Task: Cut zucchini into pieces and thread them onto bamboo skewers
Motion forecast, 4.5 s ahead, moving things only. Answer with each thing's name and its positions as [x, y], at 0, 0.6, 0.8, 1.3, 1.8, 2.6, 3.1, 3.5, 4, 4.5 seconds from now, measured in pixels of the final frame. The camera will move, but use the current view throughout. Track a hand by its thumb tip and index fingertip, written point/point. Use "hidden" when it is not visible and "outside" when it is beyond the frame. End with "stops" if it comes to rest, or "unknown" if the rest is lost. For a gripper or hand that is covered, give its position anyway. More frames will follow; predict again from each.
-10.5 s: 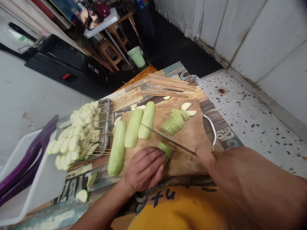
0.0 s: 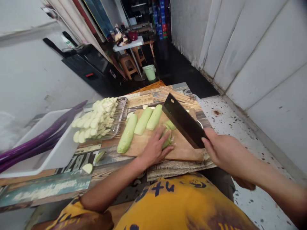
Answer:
dark cleaver: [185, 121] [179, 118] [182, 121] [186, 134] [189, 145] [191, 155] [192, 152] [211, 134] [213, 133] [215, 132]
sliced zucchini half: [168, 133] [170, 125] [172, 123] [172, 123] [172, 123] [172, 123] [172, 123] [172, 123] [179, 117] [178, 117]
pale green zucchini half: [154, 118] [154, 118] [154, 118] [154, 118] [154, 118] [153, 117] [153, 117] [175, 141] [168, 146] [168, 146]
left hand: [172, 147]/[171, 131] [170, 137]/[165, 119] [148, 128]/[147, 119] [170, 124]/[171, 123] [156, 113]/[156, 111] [168, 117]/[162, 110] [163, 107]/[159, 103] [175, 151]/[182, 133] [176, 133]/[184, 126] [165, 124]/[175, 123]
right hand: [204, 140]/[205, 140] [202, 126]/[198, 124] [204, 129]/[206, 126] [212, 135]/[207, 133] [212, 153]/[211, 146] [215, 168]/[213, 160] [217, 167]/[215, 160] [230, 158]/[229, 154] stops

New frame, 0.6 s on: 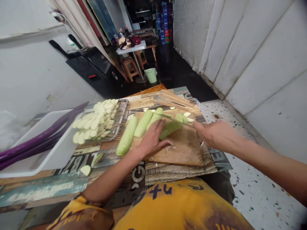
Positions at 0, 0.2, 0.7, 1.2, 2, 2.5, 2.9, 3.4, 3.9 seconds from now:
dark cleaver: [178, 121] [181, 125] [186, 138] [188, 149] [190, 159] [191, 156] [210, 138] [212, 137] [214, 136]
sliced zucchini half: [170, 128] [171, 126] [171, 126] [171, 126] [171, 126] [171, 126] [171, 126] [179, 121] [178, 120]
pale green zucchini half: [155, 118] [155, 118] [155, 118] [155, 118] [153, 119] [153, 120] [174, 145] [167, 149] [167, 149]
left hand: [169, 141]/[165, 122] [148, 131]/[147, 122] [169, 128]/[171, 126] [156, 116]/[156, 114] [167, 120]/[162, 112] [163, 110]/[159, 106] [174, 155]/[181, 137] [176, 136]/[183, 130] [165, 127]/[175, 126]
right hand: [202, 131]/[198, 128] [204, 133]/[205, 130] [211, 140]/[207, 137] [211, 158]/[211, 151] [214, 173]/[212, 165] [216, 172]/[214, 165] [229, 164]/[228, 160] stops

